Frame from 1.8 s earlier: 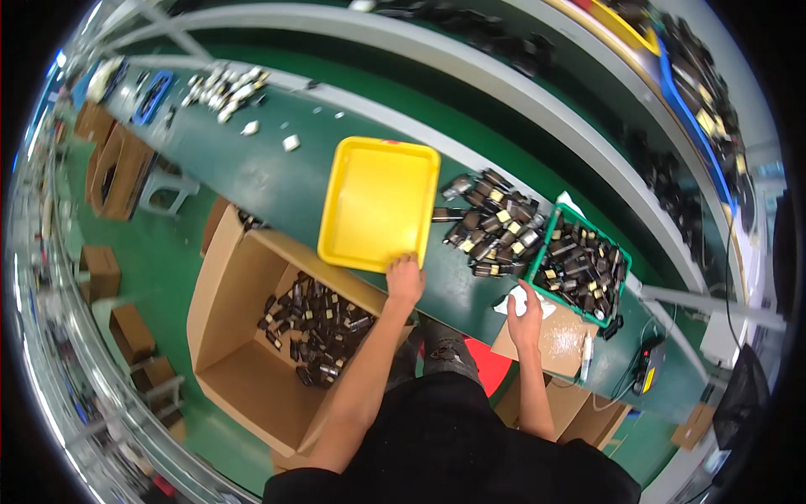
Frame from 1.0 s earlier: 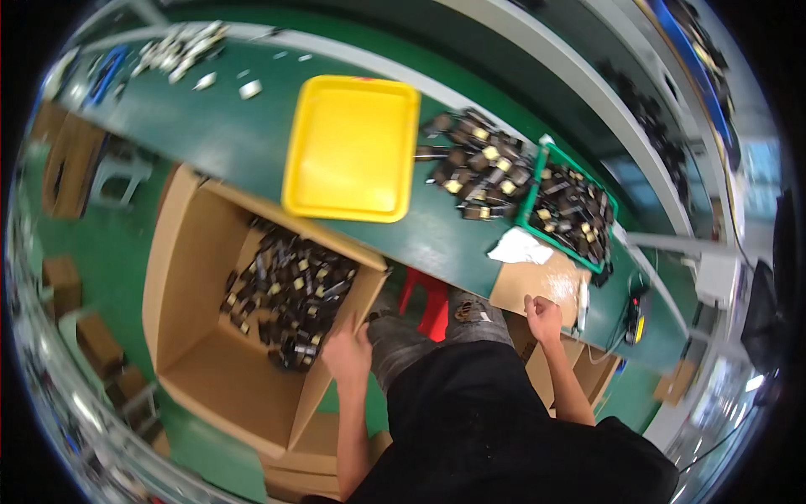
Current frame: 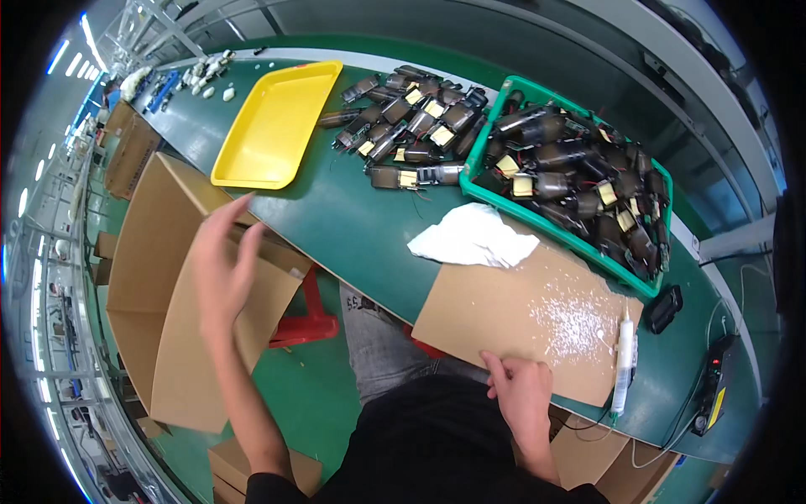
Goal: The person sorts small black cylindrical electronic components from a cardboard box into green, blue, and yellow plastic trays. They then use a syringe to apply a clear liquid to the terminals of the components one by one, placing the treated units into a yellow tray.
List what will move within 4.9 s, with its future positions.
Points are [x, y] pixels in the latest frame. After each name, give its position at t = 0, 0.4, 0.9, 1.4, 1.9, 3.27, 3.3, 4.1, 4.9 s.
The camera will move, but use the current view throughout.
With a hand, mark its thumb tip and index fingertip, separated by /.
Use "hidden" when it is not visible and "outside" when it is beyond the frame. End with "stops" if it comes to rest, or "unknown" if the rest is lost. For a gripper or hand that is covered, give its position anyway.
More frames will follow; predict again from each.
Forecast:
yellow plastic tray: [277, 126] [275, 125] [250, 112] [267, 121] [279, 124] [282, 119] [283, 119] [280, 125] [280, 125]
glue dispensing syringe: [623, 363] [623, 363] [623, 363] [623, 363] [623, 363] [628, 371] [630, 373] [556, 361] [561, 367]
crumpled white tissue: [472, 238] [472, 238] [472, 238] [472, 238] [472, 238] [472, 238] [472, 238] [489, 259] [527, 302]
left hand: [252, 228]/[240, 196] [293, 177]/[294, 159] [254, 145]/[251, 127] [281, 167]/[282, 141] [293, 173]/[290, 157] [287, 160]/[280, 144] [287, 159]/[279, 143] [473, 268]/[482, 245] [507, 300]/[521, 265]
right hand: [489, 357]/[497, 384] [491, 356]/[496, 378] [491, 355]/[495, 380] [496, 352]/[497, 379] [487, 361]/[490, 387] [620, 392]/[640, 383] [622, 396]/[642, 386] [559, 392]/[589, 358] [552, 396]/[584, 359]

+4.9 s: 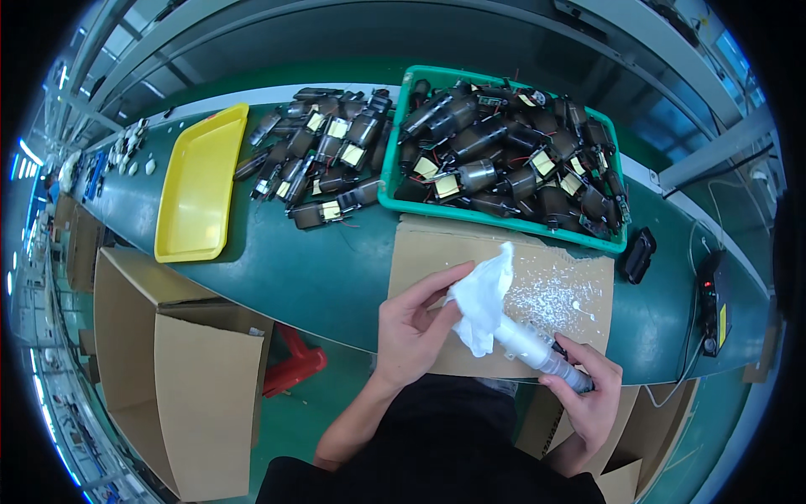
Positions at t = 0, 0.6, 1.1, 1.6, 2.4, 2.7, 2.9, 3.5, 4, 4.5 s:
glue dispensing syringe: [539, 354] [551, 347] [580, 427] [565, 348] [570, 305] [572, 298] [558, 287] [500, 260] [515, 269] [511, 274]
crumpled white tissue: [484, 300] [485, 281] [489, 351] [438, 322] [375, 299] [423, 241] stops
black component with yellow label: [316, 214] [316, 214] [316, 214] [316, 214] [316, 214] [316, 214] [316, 214] [316, 214] [291, 239] [253, 237]
left hand: [460, 307]/[465, 267] [467, 310]/[466, 311] [463, 374]/[464, 372] [406, 336]/[409, 305] [363, 306]/[362, 302] [410, 269]/[409, 225] [373, 327]/[379, 286] [266, 320]/[271, 295] [293, 258]/[276, 225] [263, 243]/[241, 234]
right hand: [538, 384]/[561, 339] [548, 402]/[580, 381] [568, 420]/[554, 388] [535, 333]/[545, 310] [526, 290]/[541, 273] [520, 280]/[538, 259] [492, 271]/[510, 251] [449, 263]/[458, 250] [463, 265]/[478, 250] [456, 271]/[477, 256]

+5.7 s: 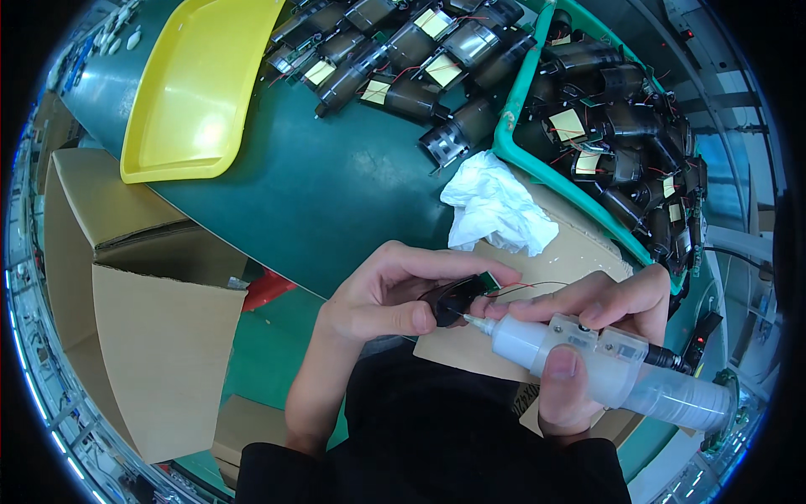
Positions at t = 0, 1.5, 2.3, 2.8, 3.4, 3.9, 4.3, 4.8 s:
glue dispensing syringe: [604, 372] [588, 378] [591, 380] [588, 379] [593, 379] [598, 334] [770, 275] hidden
black component with yellow label: [456, 297] [448, 311] [447, 315] [446, 314] [441, 314] [205, 134] [143, 81] [143, 81]
black component with yellow label: [349, 78] [349, 78] [349, 78] [349, 78] [349, 78] [349, 78] [355, 61] [284, 73]
left hand: [438, 329]/[495, 272] [428, 357]/[491, 289] [422, 374]/[495, 297] [423, 369]/[495, 295] [424, 363]/[495, 288] [239, 77]/[234, 39] [351, 80]/[354, 39] [263, 56]/[319, 14]
right hand: [535, 355]/[595, 301] [532, 374]/[592, 318] [534, 378]/[592, 319] [535, 378]/[594, 320] [540, 380]/[602, 319] [529, 298]/[559, 284] unknown

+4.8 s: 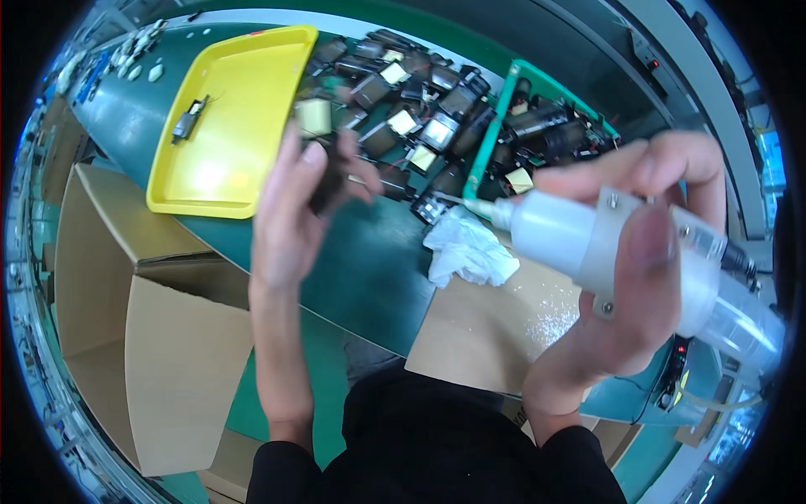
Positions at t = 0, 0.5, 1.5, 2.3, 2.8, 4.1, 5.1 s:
glue dispensing syringe: [636, 265] [632, 340] [611, 369] [611, 366] [603, 386] [603, 394] [694, 344]
black component with yellow label: [320, 151] [414, 250] [402, 295] [395, 305] [381, 325] [352, 349] [183, 130]
black component with yellow label: hidden [304, 107] [304, 107] [304, 107] [304, 107] [304, 107] [321, 78]
left hand: [309, 140]/[342, 106] [345, 264]/[466, 204] [344, 331]/[468, 233] [339, 340]/[461, 234] [336, 352]/[468, 253] [326, 361]/[467, 268] [331, 108]/[337, 77]
right hand: [668, 188]/[643, 154] [664, 299]/[647, 218] [624, 348]/[629, 256] [598, 337]/[629, 253] [604, 371]/[642, 266] [602, 377]/[641, 281] [705, 293]/[701, 239]

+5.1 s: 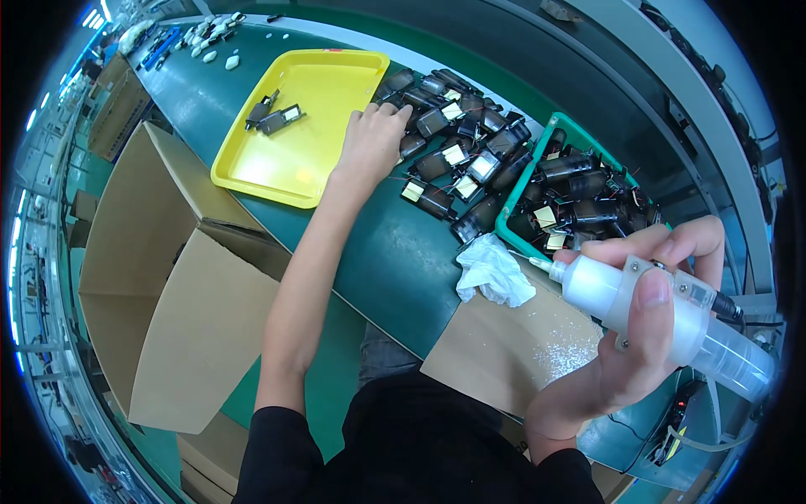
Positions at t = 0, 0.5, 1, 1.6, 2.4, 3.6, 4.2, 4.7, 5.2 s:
glue dispensing syringe: [657, 318] [668, 321] [661, 342] [626, 343] [608, 347] [604, 360] [598, 364] [610, 363] [625, 307]
black component with yellow label: [392, 105] [361, 125] [453, 200] [468, 276] [462, 285] [457, 298] [453, 304] [464, 296] [320, 192]
left hand: [396, 132]/[405, 106] [344, 129]/[346, 107] [452, 204]/[478, 167] [418, 294]/[493, 260] [421, 321]/[495, 264] [408, 337]/[488, 276] [395, 363]/[492, 277] [422, 339]/[494, 268] [303, 121]/[290, 97]
right hand: [653, 265]/[666, 246] [671, 275]/[673, 253] [678, 303]/[673, 272] [616, 305]/[633, 270] [579, 324]/[620, 273] [573, 333]/[635, 283] [598, 346]/[634, 294] [615, 329]/[623, 284] [555, 274]/[580, 257]

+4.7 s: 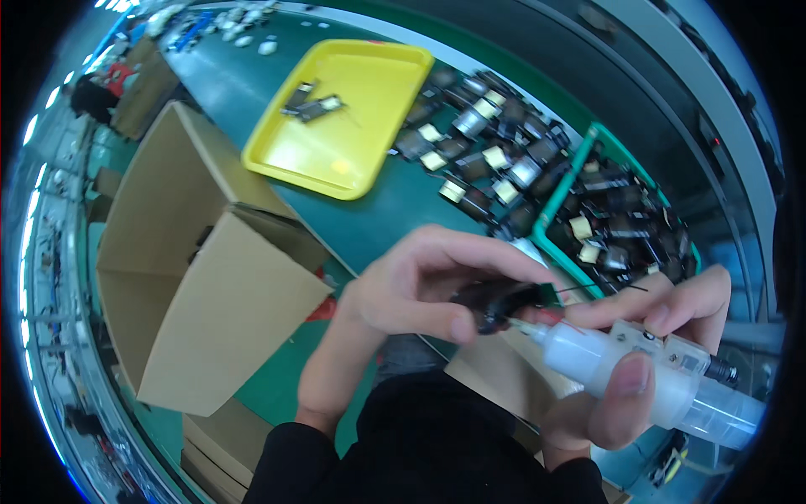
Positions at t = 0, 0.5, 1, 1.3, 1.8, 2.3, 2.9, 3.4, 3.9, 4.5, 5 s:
glue dispensing syringe: [645, 379] [651, 325] [578, 358] [575, 359] [596, 375] [625, 400] [623, 432] [609, 436] [601, 446] [601, 449] [599, 452]
black component with yellow label: [501, 302] [362, 188] [296, 139] stops
black component with yellow label: [445, 152] [445, 152] [445, 159] [446, 163] [473, 264] [427, 242] [529, 348] [527, 358] [525, 365] [522, 369] [520, 371]
left hand: [470, 346]/[536, 277] [342, 112]/[329, 86] [465, 163]/[463, 131] [446, 178]/[445, 160] [483, 272]/[495, 213] [402, 255]/[437, 227] [498, 345]/[543, 329] [501, 376]/[531, 344] [507, 395]/[535, 351] [500, 403]/[531, 353] [497, 408]/[528, 358]
right hand: [657, 347]/[660, 304] [590, 288]/[614, 272] [538, 344]/[556, 333] [534, 346]/[551, 336] [555, 352]/[581, 344] [585, 367]/[617, 357] [555, 425]/[629, 387] [542, 434]/[614, 393] [532, 446]/[610, 404] [530, 452]/[607, 409] [523, 456]/[601, 411]

